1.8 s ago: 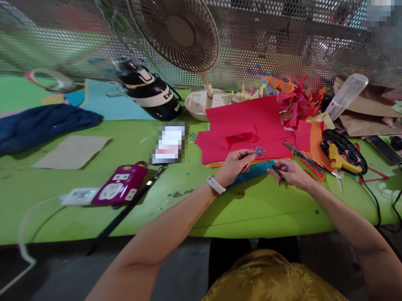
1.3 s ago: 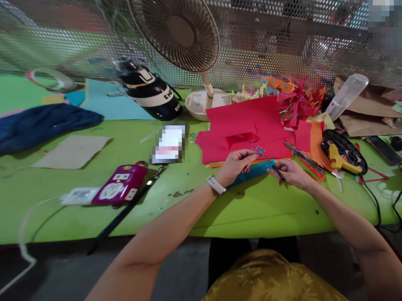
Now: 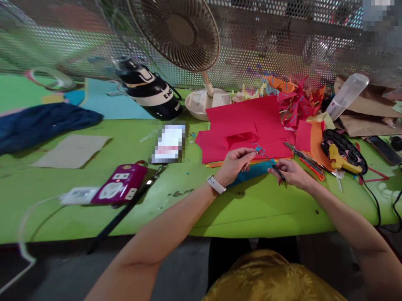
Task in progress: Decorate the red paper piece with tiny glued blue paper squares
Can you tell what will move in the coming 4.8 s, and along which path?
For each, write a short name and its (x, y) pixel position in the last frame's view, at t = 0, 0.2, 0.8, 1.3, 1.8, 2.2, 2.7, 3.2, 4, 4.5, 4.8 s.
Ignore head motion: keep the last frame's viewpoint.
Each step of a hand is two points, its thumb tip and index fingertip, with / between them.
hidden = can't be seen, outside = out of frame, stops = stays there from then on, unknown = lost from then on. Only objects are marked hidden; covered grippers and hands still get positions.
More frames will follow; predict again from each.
narrow blue paper strip: (258, 150) (258, 152) (260, 155) (259, 152) (252, 144) (257, 150) (259, 153) (260, 154) (257, 149) (259, 154) (259, 154)
left hand: (258, 153)/(257, 154) (258, 155)/(259, 155) (260, 157)/(260, 157) (259, 155)/(258, 157) (250, 147)/(251, 149) (257, 152)/(257, 154) (260, 156)/(260, 157) (260, 155)/(260, 158) (256, 151)/(256, 154) (260, 155)/(259, 157) (260, 155)/(259, 157)

